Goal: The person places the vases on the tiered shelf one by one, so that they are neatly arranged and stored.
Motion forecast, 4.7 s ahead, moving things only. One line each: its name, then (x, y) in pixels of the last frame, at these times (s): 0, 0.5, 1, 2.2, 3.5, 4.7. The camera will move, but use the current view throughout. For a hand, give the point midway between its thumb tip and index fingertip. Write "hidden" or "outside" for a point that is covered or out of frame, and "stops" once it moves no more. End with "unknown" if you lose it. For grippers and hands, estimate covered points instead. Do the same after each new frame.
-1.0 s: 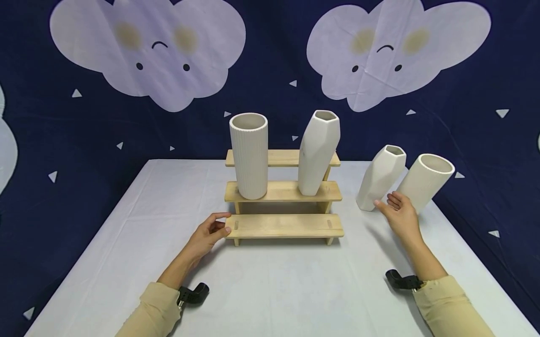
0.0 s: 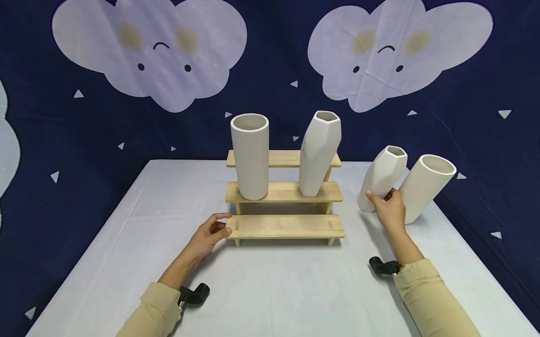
white faceted vase: (382, 178) (382, 177) (381, 176) (385, 181) (384, 191) (353, 203)
right hand: (379, 189) (378, 188) (378, 187) (380, 193) (376, 203) (345, 218)

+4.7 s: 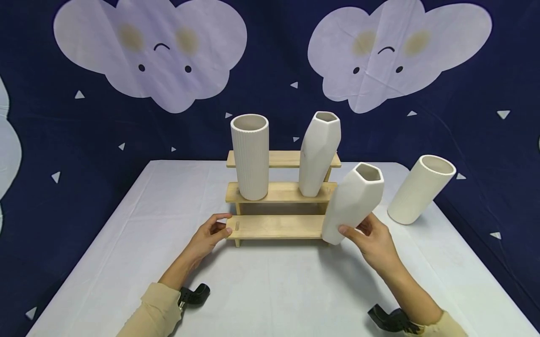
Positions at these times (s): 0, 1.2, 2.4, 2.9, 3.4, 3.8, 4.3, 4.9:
white faceted vase: (353, 203) (298, 199) (269, 197) (261, 197) (255, 199) stops
right hand: (345, 219) (293, 215) (267, 212) (261, 212) (257, 212) stops

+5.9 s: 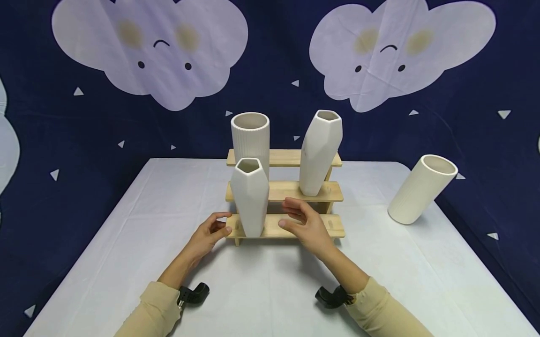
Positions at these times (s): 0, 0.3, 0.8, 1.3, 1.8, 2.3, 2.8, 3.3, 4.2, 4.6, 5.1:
right hand: (282, 210) (289, 212) (308, 209) (328, 206) (347, 206) (364, 210) (383, 213) (401, 214) (422, 213) (426, 210) (425, 201)

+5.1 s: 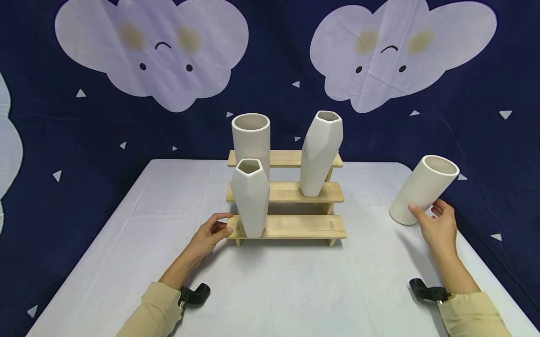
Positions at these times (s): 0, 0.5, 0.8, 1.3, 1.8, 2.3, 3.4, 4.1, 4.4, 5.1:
white cylindrical vase: (424, 189) (424, 189) (424, 189) (423, 189) (424, 189) (424, 191) (416, 194) (405, 196) (398, 196) (375, 197)
right hand: (427, 202) (424, 198) (424, 197) (422, 196) (420, 196) (419, 198) (410, 206) (397, 209) (389, 207) (367, 206)

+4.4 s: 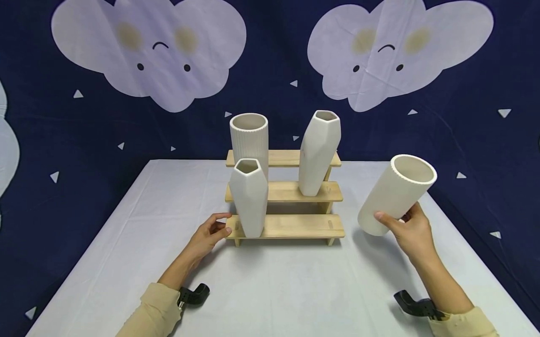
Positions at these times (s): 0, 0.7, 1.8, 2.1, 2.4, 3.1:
white cylindrical vase: (397, 195) (373, 196) (339, 197) (333, 197) (328, 198) (321, 196)
right hand: (388, 206) (365, 205) (333, 207) (328, 207) (323, 209) (317, 208)

